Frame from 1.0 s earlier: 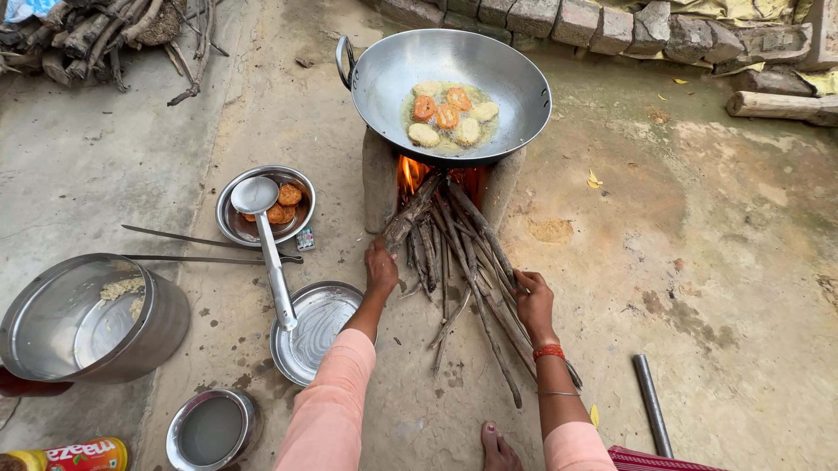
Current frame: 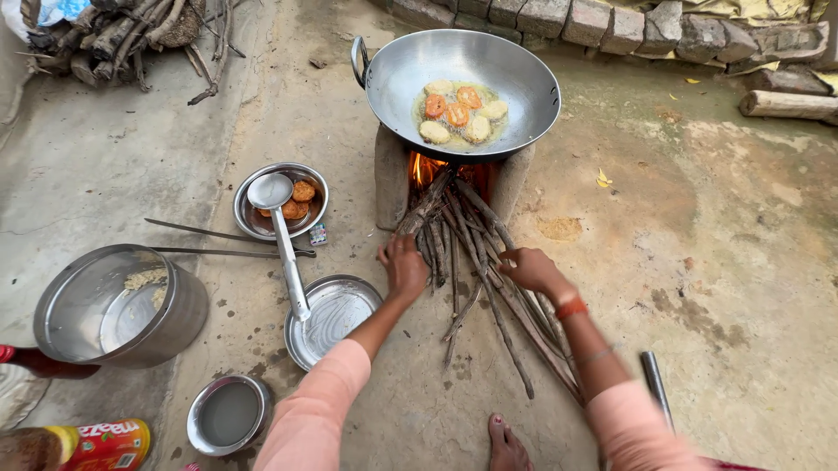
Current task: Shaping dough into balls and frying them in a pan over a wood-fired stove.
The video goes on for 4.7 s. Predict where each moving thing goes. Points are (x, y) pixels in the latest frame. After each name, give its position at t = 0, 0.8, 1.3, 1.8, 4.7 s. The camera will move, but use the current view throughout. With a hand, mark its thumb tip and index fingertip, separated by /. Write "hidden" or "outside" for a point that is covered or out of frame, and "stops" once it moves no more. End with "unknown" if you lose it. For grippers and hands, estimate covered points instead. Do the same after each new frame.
steel slotted ladle: (284, 239) (284, 239) (284, 239) (284, 239) (561, 160)
thick short firewood stick: (422, 209) (417, 227) stops
left hand: (414, 259)/(406, 234) (551, 412)/(564, 429) (530, 451)/(549, 444) outside outside

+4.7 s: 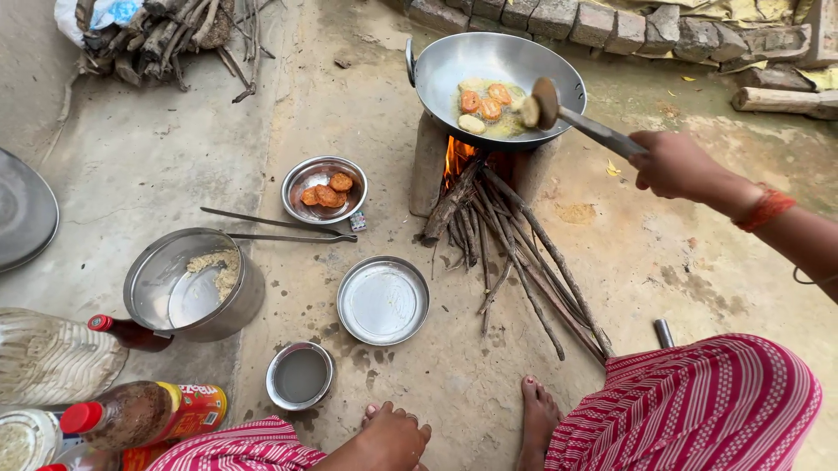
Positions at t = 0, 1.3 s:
steel slotted ladle: (587, 127) (561, 118)
right hand: (632, 155)/(625, 146) (620, 145)/(609, 135)

